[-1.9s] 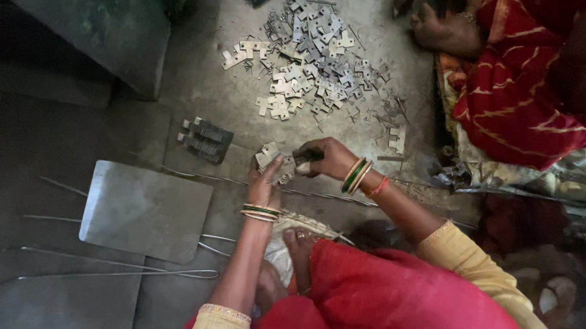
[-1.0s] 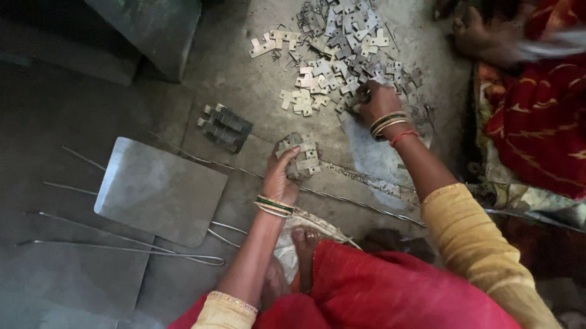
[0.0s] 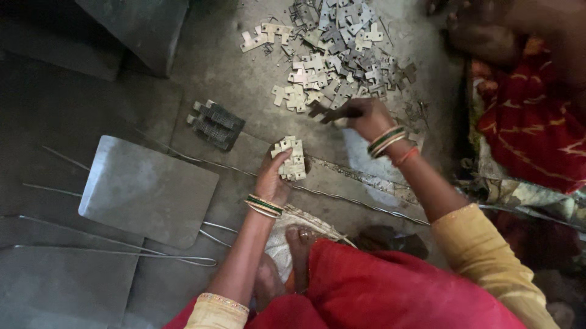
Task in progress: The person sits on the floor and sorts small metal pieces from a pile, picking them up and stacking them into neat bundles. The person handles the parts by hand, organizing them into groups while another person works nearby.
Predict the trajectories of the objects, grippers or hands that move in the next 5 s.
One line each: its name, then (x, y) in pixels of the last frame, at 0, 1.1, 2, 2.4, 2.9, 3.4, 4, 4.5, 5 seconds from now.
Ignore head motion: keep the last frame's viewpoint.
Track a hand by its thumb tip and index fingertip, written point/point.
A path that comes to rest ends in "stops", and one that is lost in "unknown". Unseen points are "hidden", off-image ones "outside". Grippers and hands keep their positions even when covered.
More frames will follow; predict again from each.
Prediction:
stack of notched metal plates: (289, 158) (298, 155) (289, 149) (285, 150) (289, 152) (289, 154) (294, 159) (299, 160) (301, 162)
notched metal plate: hidden hidden (386, 133) (386, 133) (386, 133) (354, 118) hidden hidden hidden
left hand: (287, 150)/(287, 141) (276, 139)/(303, 139) (301, 149)/(294, 132) (303, 152)/(287, 131) (252, 141)/(290, 133) (255, 143)/(292, 139) (273, 144)/(298, 144) (286, 147)/(300, 149) (285, 149)/(301, 149)
right hand: (341, 123)/(341, 116) (362, 111)/(360, 102) (317, 145)/(316, 141) (324, 143)/(319, 122) (331, 142)/(328, 127) (351, 130)/(370, 117) (355, 132)/(354, 125) (366, 123)/(370, 112) (372, 130)/(376, 120)

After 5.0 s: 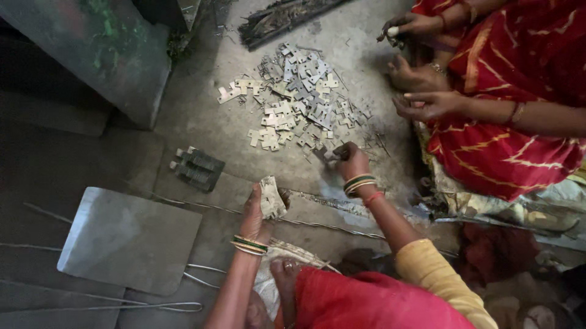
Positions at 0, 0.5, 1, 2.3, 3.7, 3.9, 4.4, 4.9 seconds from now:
notched metal plate: (325, 156) (275, 197) hidden hidden hidden hidden hidden hidden
left hand: (254, 187)/(270, 186) (252, 184)/(279, 184) (258, 188)/(280, 186) (256, 187)/(274, 182) (268, 195)/(268, 187) (268, 194)/(267, 190) (272, 200)/(270, 192) (279, 199)/(277, 192)
right hand: (335, 161)/(337, 151) (288, 178)/(273, 173) (312, 130)/(298, 117) (331, 129)/(331, 122) (327, 149)/(323, 142) (351, 145)/(350, 139) (320, 126)/(307, 120) (354, 142)/(346, 137)

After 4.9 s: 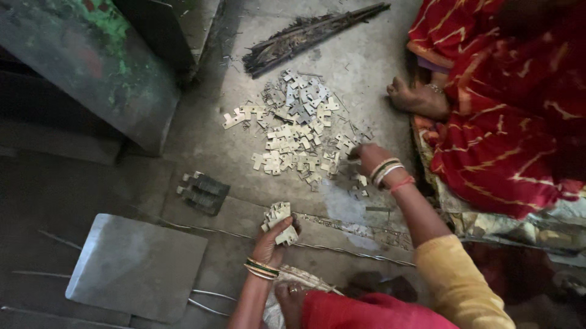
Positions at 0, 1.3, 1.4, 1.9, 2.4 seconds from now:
dark notched metal plate: hidden hidden hidden (374, 139) (358, 149)
right hand: (361, 165)/(353, 159) (384, 134)/(384, 127) (372, 140)/(370, 129) (375, 140)/(372, 132) (370, 153)/(371, 142)

